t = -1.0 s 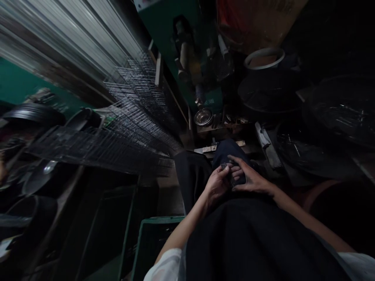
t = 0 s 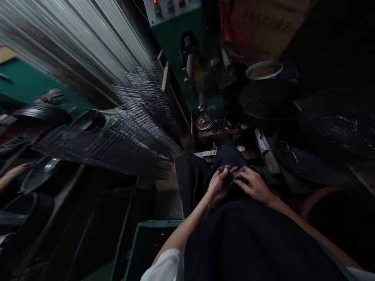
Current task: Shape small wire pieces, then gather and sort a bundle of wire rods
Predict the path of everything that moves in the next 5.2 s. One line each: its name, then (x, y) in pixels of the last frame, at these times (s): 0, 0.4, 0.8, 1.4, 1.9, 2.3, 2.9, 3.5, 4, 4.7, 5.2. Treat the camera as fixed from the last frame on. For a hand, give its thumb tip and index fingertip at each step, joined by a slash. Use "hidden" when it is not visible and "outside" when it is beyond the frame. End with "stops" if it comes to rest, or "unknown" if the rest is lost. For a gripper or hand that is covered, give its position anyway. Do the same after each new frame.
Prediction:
left hand: (227, 168)/(229, 168) (232, 174)/(232, 168) (232, 175)/(232, 170) (229, 174)/(230, 168) (230, 177)/(231, 167) (231, 176)/(231, 168) (227, 171)/(229, 169) (231, 173)/(234, 169) (232, 174)/(233, 171) (234, 175)/(237, 173) (237, 178)/(242, 175)
right hand: (236, 181)/(235, 180) (238, 178)/(238, 179) (242, 175)/(244, 178) (280, 191)/(279, 186) (239, 185)/(234, 181) (242, 187)/(235, 181) (283, 195)/(282, 185) (237, 189)/(236, 163) (236, 193)/(235, 163) (238, 188)/(237, 163) (238, 188)/(238, 162)

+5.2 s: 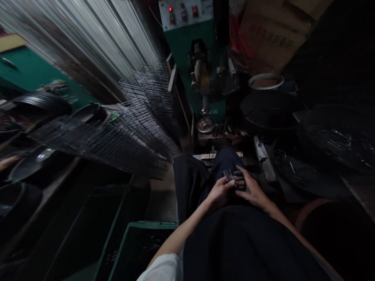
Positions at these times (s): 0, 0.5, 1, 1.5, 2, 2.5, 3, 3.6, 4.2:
bundle of short wire rods: (229, 176) (235, 181) (235, 181) (235, 181) (237, 183) (235, 181) (238, 182) (234, 181) (232, 182)
left hand: (235, 182)/(240, 180) (241, 189)/(245, 188) (240, 187)/(243, 185) (240, 187)/(243, 185) (240, 188)/(244, 186) (240, 189)/(242, 186) (242, 189)/(244, 187) (237, 186)/(242, 184) (240, 186)/(242, 186)
right hand: (235, 193)/(237, 167) (240, 168)/(230, 177) (235, 176)/(233, 171) (237, 177)/(233, 174) (236, 175)/(236, 177) (253, 162)/(254, 162) (286, 158)/(288, 154) (237, 166)/(228, 175) (230, 176)/(227, 170)

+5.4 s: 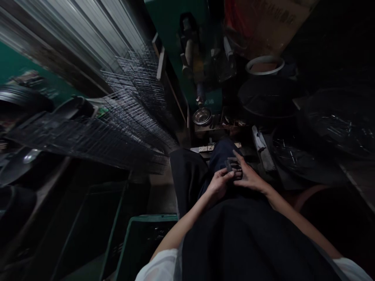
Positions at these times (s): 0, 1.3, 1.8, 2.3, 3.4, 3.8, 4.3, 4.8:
bundle of short wire rods: (230, 168) (233, 171) (233, 171) (238, 171) (237, 172) (238, 171) (242, 174) (242, 177)
left hand: (235, 173)/(237, 170) (239, 177)/(240, 175) (240, 177)/(240, 176) (245, 178)/(245, 177) (242, 178)/(242, 177) (243, 178)/(243, 178) (246, 181)/(245, 180) (245, 183)/(246, 184)
right hand: (233, 183)/(235, 151) (236, 168)/(235, 168) (265, 151)/(265, 152) (242, 169)/(239, 167) (237, 168)/(237, 169) (240, 162)/(239, 163) (297, 147)/(304, 143) (240, 167)/(240, 168)

